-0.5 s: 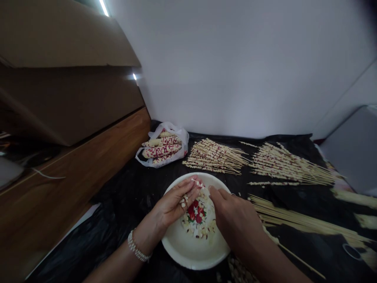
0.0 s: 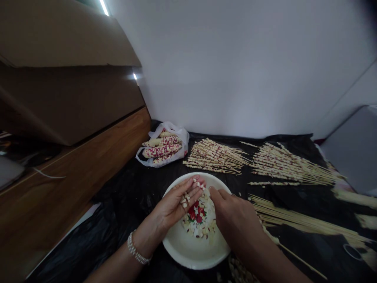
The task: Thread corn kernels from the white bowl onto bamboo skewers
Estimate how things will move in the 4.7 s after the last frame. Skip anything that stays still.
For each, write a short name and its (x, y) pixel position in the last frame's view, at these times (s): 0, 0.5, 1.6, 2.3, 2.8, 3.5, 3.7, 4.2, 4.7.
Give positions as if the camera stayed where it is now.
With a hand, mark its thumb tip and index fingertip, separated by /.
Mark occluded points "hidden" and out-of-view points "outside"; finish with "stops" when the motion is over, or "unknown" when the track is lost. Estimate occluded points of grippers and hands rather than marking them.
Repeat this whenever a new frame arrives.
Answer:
bamboo skewer with corn kernels: (260, 224) (260, 224) (257, 229) (254, 222) (247, 217) (236, 205) (244, 206) (251, 208) (251, 208)
small handful of corn kernels: (186, 200) (187, 202) (189, 205) (189, 207) (186, 202) (198, 200) (192, 198) (184, 194) (185, 193)
left hand: (195, 182)/(197, 178) (196, 184)/(197, 178) (199, 186)/(201, 183) (199, 188)/(199, 184) (190, 181)/(193, 178) (201, 195)/(203, 187) (196, 190)/(196, 183) (191, 182)/(189, 175) (189, 181)/(189, 175)
right hand: (222, 203)/(212, 198) (223, 204)/(211, 196) (218, 202)/(210, 201) (215, 198)/(210, 192) (221, 201)/(212, 193) (221, 200)/(210, 194) (219, 197)/(213, 199) (222, 198)/(215, 198) (223, 198)/(214, 195)

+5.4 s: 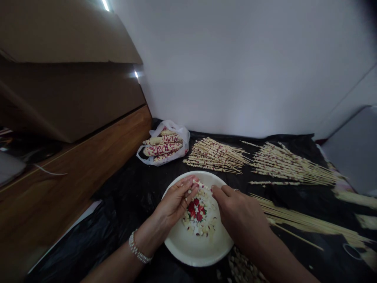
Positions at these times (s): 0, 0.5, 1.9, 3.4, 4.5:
left hand: (194, 182)/(192, 177) (197, 188)/(196, 177) (192, 182)/(191, 176) (189, 178)/(190, 175) (198, 189)/(197, 180)
right hand: (225, 200)/(215, 196) (225, 197)/(217, 195) (226, 200)/(215, 193) (223, 202)/(213, 189) (225, 198)/(215, 187)

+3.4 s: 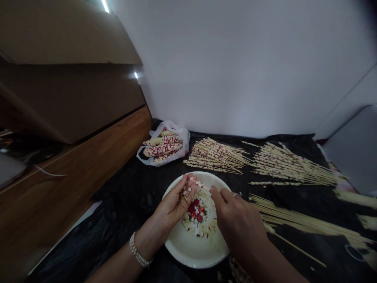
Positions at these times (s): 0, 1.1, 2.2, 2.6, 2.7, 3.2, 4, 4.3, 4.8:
left hand: (189, 179)/(190, 175) (198, 190)/(197, 181) (191, 181)/(189, 175) (191, 183)/(189, 176) (192, 183)/(190, 177) (190, 182)/(188, 175) (192, 183)/(189, 176) (192, 182)/(190, 177) (192, 185)/(191, 179)

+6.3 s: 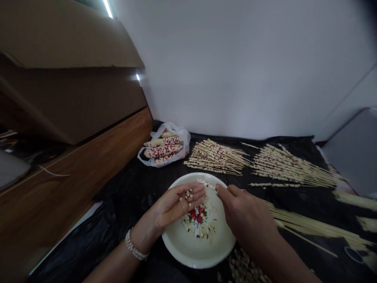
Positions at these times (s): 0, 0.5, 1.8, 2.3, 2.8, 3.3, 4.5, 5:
bamboo skewer with corn kernels: (260, 215) (259, 213) (262, 215) (257, 213) (249, 199) (240, 189) (219, 161) hidden
small handful of corn kernels: (188, 195) (187, 196) (184, 197) (186, 196) (182, 190) (180, 190) (188, 201) hidden
left hand: (195, 189)/(201, 185) (196, 189)/(198, 183) (194, 185)/(196, 183) (194, 186)/(196, 183) (187, 178)/(187, 175) (183, 178)/(186, 173) (197, 194)/(202, 188) (208, 212)/(217, 209)
right hand: (227, 200)/(219, 196) (226, 201)/(217, 198) (229, 203)/(216, 193) (225, 201)/(213, 192) (227, 197)/(218, 181) (254, 192)/(253, 197) (221, 168)/(223, 161) (212, 163)/(214, 156)

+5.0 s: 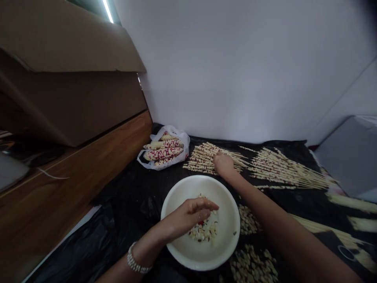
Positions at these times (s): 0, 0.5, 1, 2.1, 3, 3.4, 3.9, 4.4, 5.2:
bamboo skewer with a few kernels: hidden hidden (233, 192) (240, 209) (242, 212) (249, 216) (250, 225) (249, 233) (246, 237)
handful of corn kernels: hidden hidden hidden hidden hidden (196, 213) (191, 215) stops
left hand: (213, 212)/(221, 209) (206, 202)/(212, 201) (210, 245)/(222, 224) (213, 208)/(220, 205) (225, 260)/(215, 269) (201, 196)/(203, 201) (199, 201)/(204, 198) (197, 201)/(200, 197) (196, 201)/(197, 197)
right hand: (212, 166)/(215, 159) (213, 158)/(213, 154) (225, 193)/(218, 190) (238, 210)/(233, 201) (237, 212)/(230, 201) (240, 215)/(236, 201) (241, 226)/(235, 209) (239, 231)/(230, 213) (238, 235)/(228, 217)

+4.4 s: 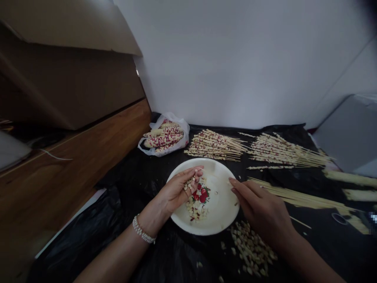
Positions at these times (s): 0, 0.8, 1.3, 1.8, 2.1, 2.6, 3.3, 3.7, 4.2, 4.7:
bamboo skewer with a few kernels: (247, 194) (245, 198) (246, 199) stops
left hand: (197, 172)/(201, 168) (197, 172)/(198, 169) (196, 172)/(198, 169) (200, 175)/(201, 172) (203, 178)/(203, 174) (202, 178)/(207, 175) (201, 177)/(204, 170) (198, 173)/(203, 168) (199, 175)/(200, 167) (199, 176)/(199, 169)
right hand: (238, 195)/(229, 180) (238, 198)/(228, 184) (238, 198)/(227, 184) (240, 202)/(227, 186) stops

